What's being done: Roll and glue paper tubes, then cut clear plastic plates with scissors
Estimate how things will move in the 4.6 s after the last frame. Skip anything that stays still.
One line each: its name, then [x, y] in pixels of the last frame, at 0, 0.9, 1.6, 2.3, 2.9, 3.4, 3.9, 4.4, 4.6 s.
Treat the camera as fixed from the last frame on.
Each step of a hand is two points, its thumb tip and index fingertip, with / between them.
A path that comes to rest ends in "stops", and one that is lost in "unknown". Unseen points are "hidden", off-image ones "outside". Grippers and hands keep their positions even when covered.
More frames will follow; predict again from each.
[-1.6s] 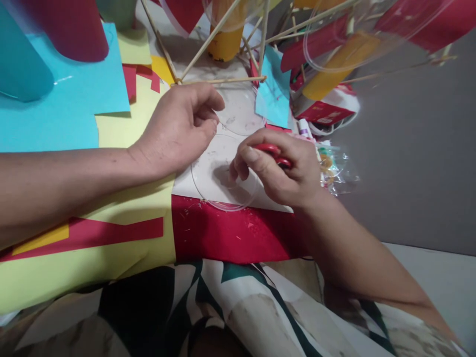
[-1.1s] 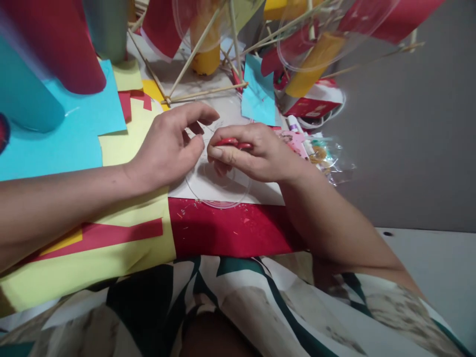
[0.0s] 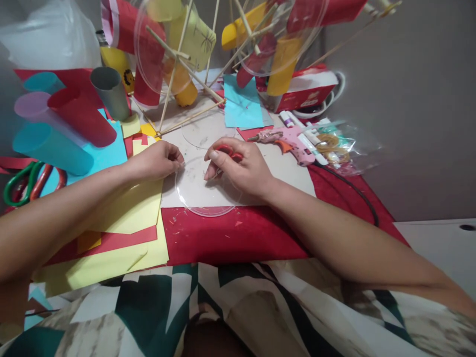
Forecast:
small red-handled scissors: [227, 159] [227, 162] [218, 164] [223, 147] [222, 160] [221, 161] [213, 165] [211, 167] [210, 168]
clear round plastic plate: [208, 185] [197, 180] [189, 170] [195, 161] [188, 174] [192, 172] [188, 177] [185, 180] [184, 181]
left hand: [183, 167]/[184, 169] [197, 179]/[197, 164] [190, 170]/[187, 159] [203, 169]/[204, 159] [198, 172]/[194, 160] [195, 172]/[191, 161] [191, 172]/[186, 162] [189, 175]/[181, 165] [190, 174]/[182, 164]
right hand: [205, 150]/[209, 162] [223, 145]/[217, 147] [206, 165]/[205, 166] [201, 146]/[213, 153] [207, 166]/[207, 164] [205, 167]/[204, 167] [197, 167]/[198, 171] [193, 171]/[192, 176] [193, 170]/[193, 175]

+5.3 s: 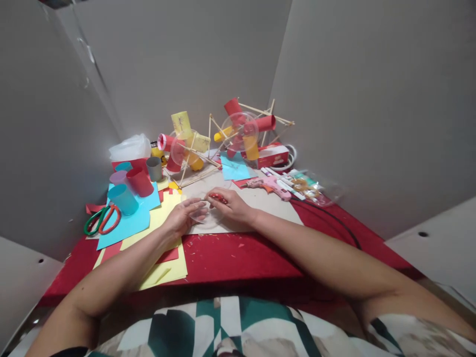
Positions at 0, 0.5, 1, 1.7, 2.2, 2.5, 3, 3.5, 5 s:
small red-handled scissors: [217, 197] [218, 197] [219, 199] [220, 199] [220, 195] [219, 196] [224, 188] [220, 190] [229, 189]
right hand: [208, 200]/[207, 203] [209, 200]/[208, 202] [208, 201]/[209, 204] [209, 201]/[210, 204] [211, 197]/[211, 200] [210, 200]/[208, 200] [215, 191]/[212, 189] [211, 200]/[209, 188] [216, 194]/[218, 183]

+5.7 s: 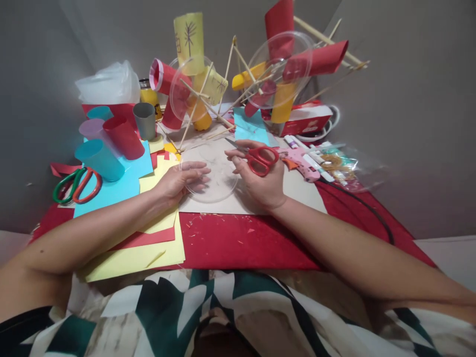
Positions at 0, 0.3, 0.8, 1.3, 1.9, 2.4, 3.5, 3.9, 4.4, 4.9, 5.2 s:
small red-handled scissors: [254, 156] [248, 162] [238, 168] [234, 172] [230, 173] [226, 163] [226, 162] [224, 166] [239, 148] [241, 164] [241, 164]
clear round plastic plate: [210, 174] [208, 175] [204, 177] [204, 181] [203, 184] [204, 182] [209, 187] stops
left hand: [204, 174]/[206, 166] [204, 173]/[204, 166] [203, 175]/[204, 169] [204, 176]/[204, 170] [206, 178]/[203, 174] [205, 177]/[202, 173] [195, 170]/[197, 164] [199, 182]/[203, 172] [198, 183]/[202, 182] [191, 165]/[196, 162] [193, 169]/[196, 162]
right hand: [231, 159]/[235, 147] [228, 159]/[226, 160] [223, 167]/[219, 169] [217, 170]/[217, 174] [212, 172]/[212, 179] [210, 164]/[212, 174] [214, 168]/[215, 177] [208, 168]/[222, 179] [220, 144]/[223, 144] [233, 170]/[237, 172] [238, 175]/[243, 175]

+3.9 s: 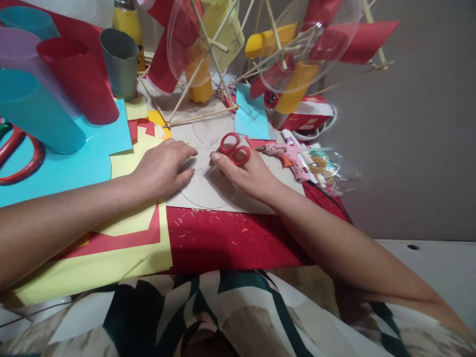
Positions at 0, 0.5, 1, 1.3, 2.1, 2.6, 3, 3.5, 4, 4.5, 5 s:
small red-handled scissors: [229, 154] [252, 133] [242, 153] [241, 152] [251, 153] [251, 225] [238, 301] outside [261, 165] [257, 148] [303, 116]
clear round plastic plate: [206, 178] [206, 178] [206, 178] [204, 177] [205, 180] [207, 181] [206, 182] [204, 184] [204, 188] [206, 167] [205, 166]
left hand: [191, 169]/[195, 156] [190, 170]/[192, 168] [184, 145]/[190, 143] [184, 151]/[189, 143] [178, 159]/[191, 146] [177, 163]/[192, 154] [179, 163]/[189, 158] [177, 161]/[190, 155] [174, 164]/[192, 146] [200, 159]/[203, 149] [202, 166]/[206, 159]
right hand: [209, 154]/[222, 170] [232, 123]/[230, 124] [231, 159]/[236, 162] [234, 165]/[243, 166] [241, 165]/[247, 174] [235, 219]/[208, 202] [228, 278]/[191, 265] [219, 343]/[172, 329] [236, 166]/[232, 167] [229, 150]/[239, 159] [319, 77]/[276, 99]

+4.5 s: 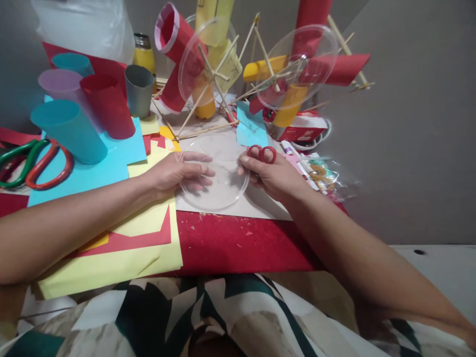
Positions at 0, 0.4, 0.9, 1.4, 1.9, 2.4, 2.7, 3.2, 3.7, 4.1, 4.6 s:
small red-handled scissors: [260, 157] [298, 131] [254, 143] [243, 146] [242, 150] [243, 149] [237, 154] [233, 160] [233, 159] [233, 159] [227, 168]
clear round plastic plate: [214, 174] [211, 174] [212, 181] [212, 184] [213, 188] stops
left hand: [209, 167]/[211, 158] [211, 173]/[214, 167] [212, 176]/[211, 168] [213, 177]/[211, 169] [208, 173]/[200, 154] [213, 204]/[216, 198] [209, 210]/[216, 200] [210, 209]/[213, 205] [208, 212]/[218, 208] [209, 211]/[217, 209] [208, 207]/[208, 212]
right hand: [235, 159]/[244, 167] [308, 100]/[275, 117] [271, 105]/[242, 127] [225, 136]/[228, 136] [222, 144]/[224, 143] [226, 141]/[229, 153] [223, 145]/[225, 161] [218, 150]/[222, 163] [219, 146]/[228, 160] [219, 149]/[225, 162] [211, 162]/[213, 167]

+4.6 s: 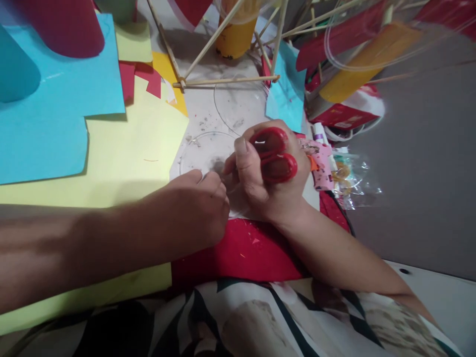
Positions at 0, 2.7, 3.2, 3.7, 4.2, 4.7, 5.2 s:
small red-handled scissors: [266, 159] hidden hidden hidden hidden hidden [289, 155]
clear round plastic plate: [217, 174] hidden [226, 195] [221, 175] stops
left hand: [210, 205]/[207, 208] [341, 229]/[300, 177] [451, 135]/[365, 137] [193, 142]/[189, 137] [194, 134]/[194, 141] [203, 136]/[196, 141] [199, 134]/[195, 139]

